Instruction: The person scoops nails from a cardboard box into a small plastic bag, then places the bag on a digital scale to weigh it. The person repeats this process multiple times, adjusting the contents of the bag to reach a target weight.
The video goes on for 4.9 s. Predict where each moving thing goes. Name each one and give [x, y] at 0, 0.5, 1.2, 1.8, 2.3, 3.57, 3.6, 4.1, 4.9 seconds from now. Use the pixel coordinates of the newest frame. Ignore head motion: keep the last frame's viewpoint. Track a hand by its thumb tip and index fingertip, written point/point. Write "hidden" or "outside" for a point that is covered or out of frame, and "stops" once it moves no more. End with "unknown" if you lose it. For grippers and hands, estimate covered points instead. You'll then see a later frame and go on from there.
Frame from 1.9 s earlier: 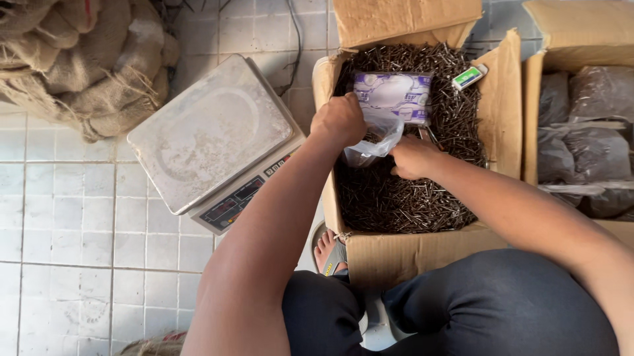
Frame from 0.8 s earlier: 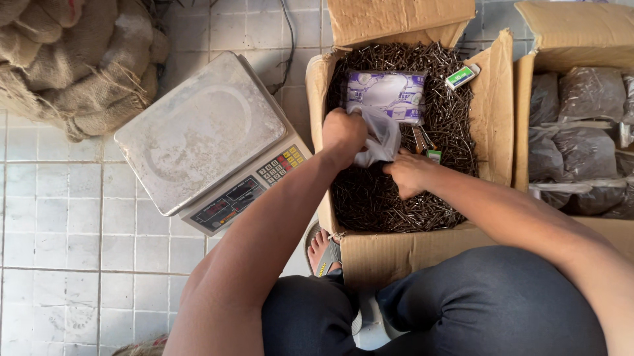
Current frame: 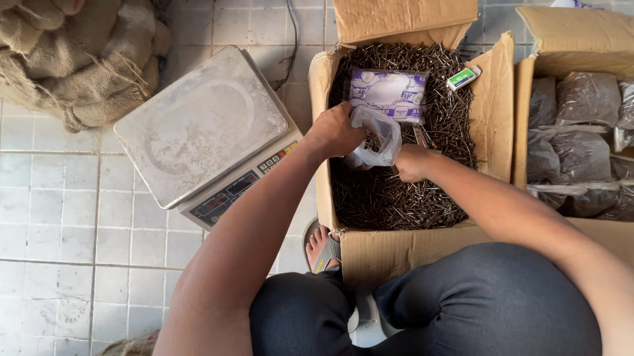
small clear plastic bag: [374, 138] [373, 139] [371, 136] [371, 139] [360, 145] [370, 134] [370, 135] [384, 105] [294, 88]
handful of nails: hidden hidden [422, 135] [422, 109] [357, 125] hidden hidden hidden hidden
left hand: [364, 128]/[354, 119] [360, 131]/[352, 120] [358, 129]/[349, 116] [350, 129]/[349, 116] [350, 130]/[347, 116] [351, 118]/[342, 117] [350, 118]/[343, 116] [347, 90]/[349, 90] [243, 75]/[239, 86]
right hand: [402, 177]/[408, 174] [400, 174]/[409, 175] [420, 142]/[414, 129] [428, 115]/[423, 99] [362, 139]/[354, 131] [387, 135]/[388, 138] [388, 134]/[388, 137] [414, 101]/[416, 101] [325, 55]/[330, 58]

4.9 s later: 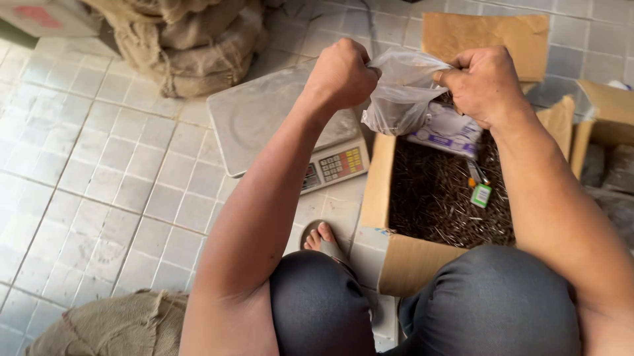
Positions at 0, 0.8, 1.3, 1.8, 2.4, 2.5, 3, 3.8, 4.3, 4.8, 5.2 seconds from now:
small clear plastic bag: [401, 95] [271, 111] [272, 111] [269, 113] [271, 113] [271, 113] [278, 112] [458, 141] [449, 156] [449, 154] [449, 166]
left hand: [366, 75]/[359, 83] [245, 102]/[241, 110] [252, 105]/[239, 105] [257, 101]/[242, 99] [253, 100]/[243, 98] [254, 99]/[243, 97] [246, 101]/[252, 101] [435, 119]/[430, 118] [428, 134]/[423, 137] [427, 139]/[419, 143] [434, 145]/[424, 143]
right hand: [433, 76]/[437, 78] [292, 94]/[295, 91] [275, 103]/[292, 89] [272, 111]/[293, 96] [275, 107]/[300, 89] [276, 106]/[300, 89] [301, 95]/[307, 100] [488, 136]/[484, 133] [478, 155]/[470, 151] [478, 154]/[474, 154] [439, 214]/[442, 198]

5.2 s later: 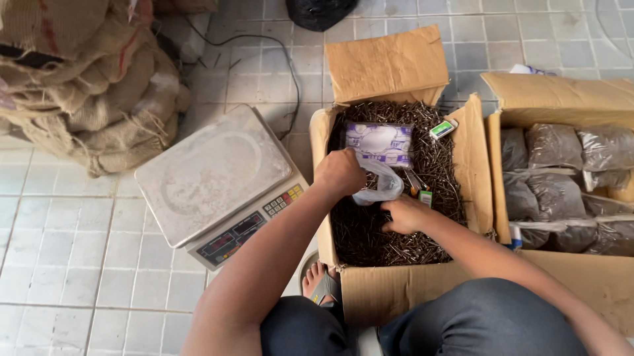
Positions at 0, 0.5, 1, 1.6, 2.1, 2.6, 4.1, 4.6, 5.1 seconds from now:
small clear plastic bag: [377, 183] [375, 177] [374, 179] [379, 179] [376, 177] [373, 180] [376, 178] [379, 154] [288, 143]
handful of nails: hidden hidden hidden [402, 203] [427, 161] [384, 167] hidden hidden hidden
left hand: [357, 166]/[350, 164] [350, 164]/[338, 153] [356, 166]/[342, 156] [360, 166]/[348, 153] [349, 170]/[345, 156] [351, 164]/[343, 161] [351, 162]/[345, 163] [345, 137]/[348, 138] [242, 131]/[242, 125]
right hand: [383, 229]/[386, 210] [384, 232]/[382, 209] [387, 230]/[383, 213] [406, 207]/[399, 193] [434, 168]/[432, 156] [387, 175]/[380, 170] [396, 176]/[398, 173] [400, 123]/[421, 149] [313, 104]/[324, 121]

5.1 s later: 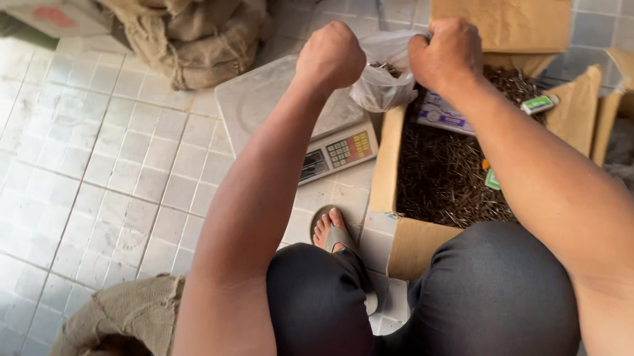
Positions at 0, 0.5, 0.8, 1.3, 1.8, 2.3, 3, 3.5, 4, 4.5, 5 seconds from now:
small clear plastic bag: [383, 75] [281, 101] [278, 107] [284, 114] [287, 122] [281, 108] [288, 125] [288, 126] [270, 88] [261, 92] [278, 107]
left hand: [345, 51]/[343, 48] [238, 98]/[238, 96] [235, 107]/[237, 107] [251, 114]/[253, 112] [269, 118]/[273, 124] [275, 92]/[267, 99] [295, 135]/[270, 116] [289, 130]/[279, 144] [238, 58]/[240, 67] [221, 71]/[234, 81] [270, 135]/[261, 118]
right hand: [421, 38]/[428, 58] [301, 73]/[313, 80] [284, 87]/[297, 84] [295, 98]/[304, 101] [269, 105]/[298, 109] [268, 91]/[287, 95] [285, 131]/[305, 109] [290, 156]/[313, 134] [281, 67]/[295, 83] [278, 60]/[290, 80] [282, 140]/[279, 118]

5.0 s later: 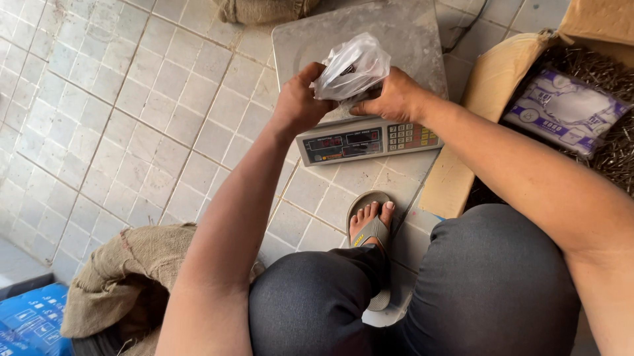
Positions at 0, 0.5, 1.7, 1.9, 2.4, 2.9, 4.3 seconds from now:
small clear plastic bag: [353, 71] [350, 69] [349, 71] [349, 71] [349, 71] [345, 72] [564, 169]
left hand: [337, 105]/[330, 81] [342, 109]/[327, 53] [280, 41]/[283, 42] [279, 43]/[289, 48] [291, 44]/[302, 48] [311, 52]/[324, 56] [553, 135]/[537, 133]
right hand: [350, 113]/[351, 85] [358, 109]/[366, 71] [361, 112]/[378, 66] [361, 111]/[379, 63] [360, 111]/[379, 54] [377, 73]/[386, 85] [633, 201]/[613, 213]

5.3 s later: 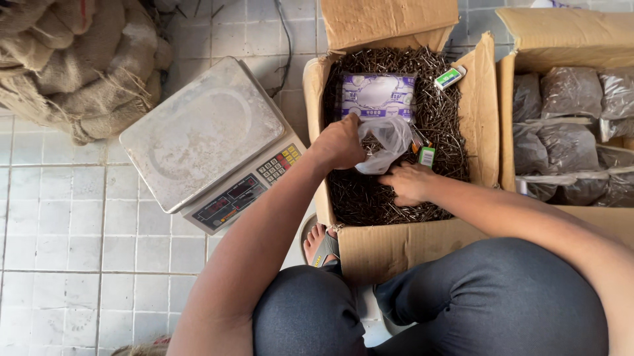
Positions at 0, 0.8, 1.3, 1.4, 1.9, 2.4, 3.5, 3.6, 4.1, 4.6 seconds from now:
handful of nails: hidden hidden hidden hidden [417, 150] [414, 121] hidden hidden hidden hidden
handful of nails: hidden hidden hidden hidden hidden hidden hidden hidden [406, 175] [420, 128]
left hand: [363, 155]/[358, 129] [360, 145]/[359, 114] [363, 151]/[372, 117] [362, 151]/[373, 127] [360, 138]/[366, 121] [366, 133]/[376, 112] [360, 131]/[366, 112] [357, 134]/[367, 113] stops
right hand: [397, 201]/[385, 183] [402, 192]/[404, 185] [403, 188]/[403, 182] [401, 187]/[403, 181] [422, 155]/[413, 150] [422, 118]/[417, 108] [396, 194]/[386, 179] [397, 191]/[386, 176] [414, 177]/[408, 175] [431, 127]/[426, 117]

